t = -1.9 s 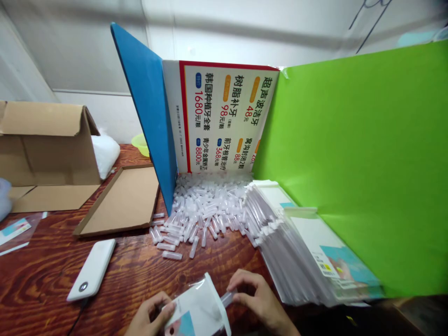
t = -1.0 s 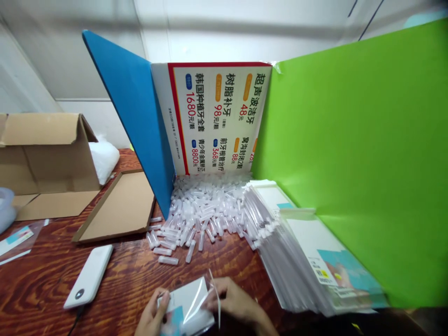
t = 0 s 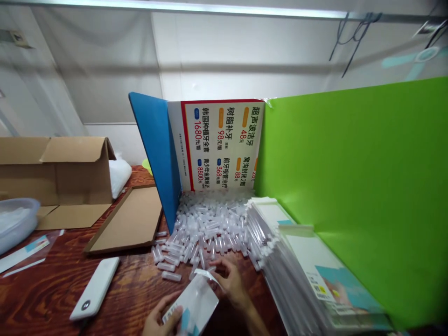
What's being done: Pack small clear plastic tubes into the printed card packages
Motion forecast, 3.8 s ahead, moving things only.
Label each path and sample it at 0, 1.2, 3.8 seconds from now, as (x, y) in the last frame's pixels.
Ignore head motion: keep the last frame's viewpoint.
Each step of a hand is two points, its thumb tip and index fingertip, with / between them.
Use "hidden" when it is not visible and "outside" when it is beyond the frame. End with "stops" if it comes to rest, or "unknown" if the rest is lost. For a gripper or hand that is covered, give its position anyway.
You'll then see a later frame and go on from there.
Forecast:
printed card package in clear sleeve: (192, 307) (163, 330) hidden
left hand: (183, 304)/(181, 294) (155, 315)/(157, 304) unknown
right hand: (208, 271)/(210, 266) (207, 262)/(203, 259) (364, 331)/(349, 305)

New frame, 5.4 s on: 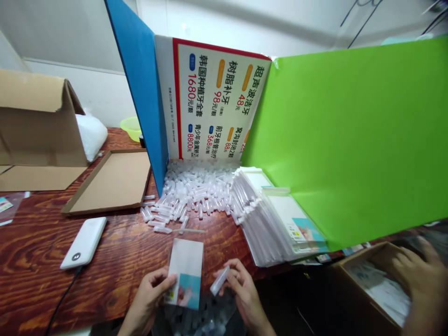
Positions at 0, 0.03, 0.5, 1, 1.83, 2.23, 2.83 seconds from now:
printed card package in clear sleeve: (185, 273) (185, 275) (188, 290) (184, 277) (169, 277) (144, 285) (164, 282)
small clear plastic tube: (220, 280) (219, 274) (209, 258) hidden hidden hidden hidden
small clear plastic tube: (162, 230) (162, 230) (162, 230) (162, 230) (162, 230) (162, 231) (180, 254)
left hand: (177, 276)/(175, 288) (177, 276)/(174, 289) (171, 292)/(163, 302) (169, 275)/(166, 289) (161, 272)/(166, 277) (132, 285)/(140, 291) (160, 282)/(157, 289)
right hand: (227, 272)/(225, 269) (227, 266)/(225, 264) (216, 252)/(216, 253) (191, 258)/(188, 262) (186, 242)/(189, 242) (165, 230)/(162, 229) (178, 255)/(178, 254)

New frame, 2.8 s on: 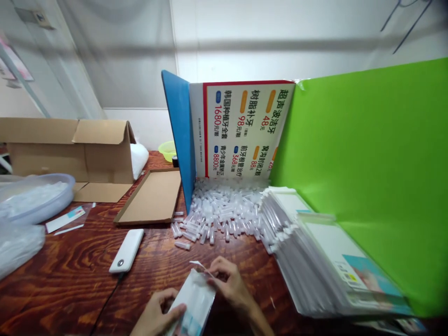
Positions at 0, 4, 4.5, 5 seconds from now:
printed card package in clear sleeve: (343, 259) hidden (224, 290) (221, 295)
small clear plastic tube: hidden (234, 255) (231, 270) hidden
small clear plastic tube: hidden (268, 244) (268, 244) (254, 254)
right hand: (206, 278)/(206, 277) (239, 250)/(235, 247) (232, 273)/(232, 264) (259, 244)/(251, 241)

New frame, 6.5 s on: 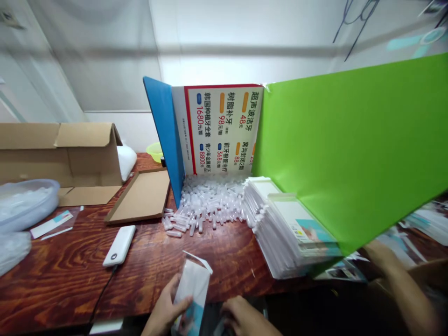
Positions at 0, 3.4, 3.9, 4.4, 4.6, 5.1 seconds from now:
printed card package in clear sleeve: (300, 222) (193, 237) (195, 252) (197, 269) (194, 270) (181, 255)
small clear plastic tube: hidden hidden (213, 225) (209, 236) (208, 240) (213, 240)
left hand: (191, 293)/(190, 276) (196, 236)/(201, 243) unknown
right hand: (226, 318)/(219, 314) (205, 251)/(204, 250) (210, 222)/(213, 216) (211, 230)/(209, 230) (211, 232)/(211, 233) (218, 233)/(218, 236)

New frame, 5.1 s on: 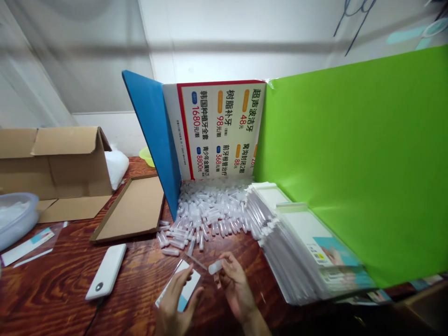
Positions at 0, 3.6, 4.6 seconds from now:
small clear plastic tube: (216, 267) (223, 316) (224, 257)
left hand: (195, 286)/(191, 268) (209, 325)/(218, 321) (177, 282)/(171, 291)
right hand: (222, 259)/(223, 259) (229, 303)/(236, 310) (224, 258)/(223, 258)

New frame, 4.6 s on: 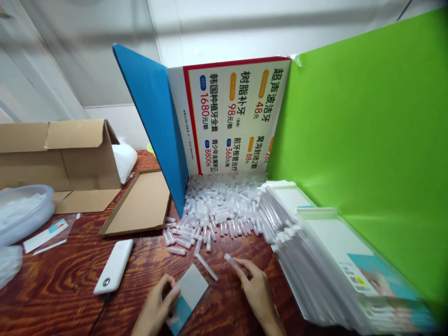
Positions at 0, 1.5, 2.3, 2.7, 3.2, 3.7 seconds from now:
printed card package in clear sleeve: (186, 298) (179, 319) outside outside outside outside
small clear plastic tube: hidden hidden hidden hidden (247, 333) (221, 332)
left hand: (181, 285)/(175, 293) (162, 324)/(173, 304) outside outside/(192, 324) outside/(210, 327) (205, 327)/(213, 306)
right hand: (232, 264)/(231, 262) (208, 244)/(204, 237) outside unknown

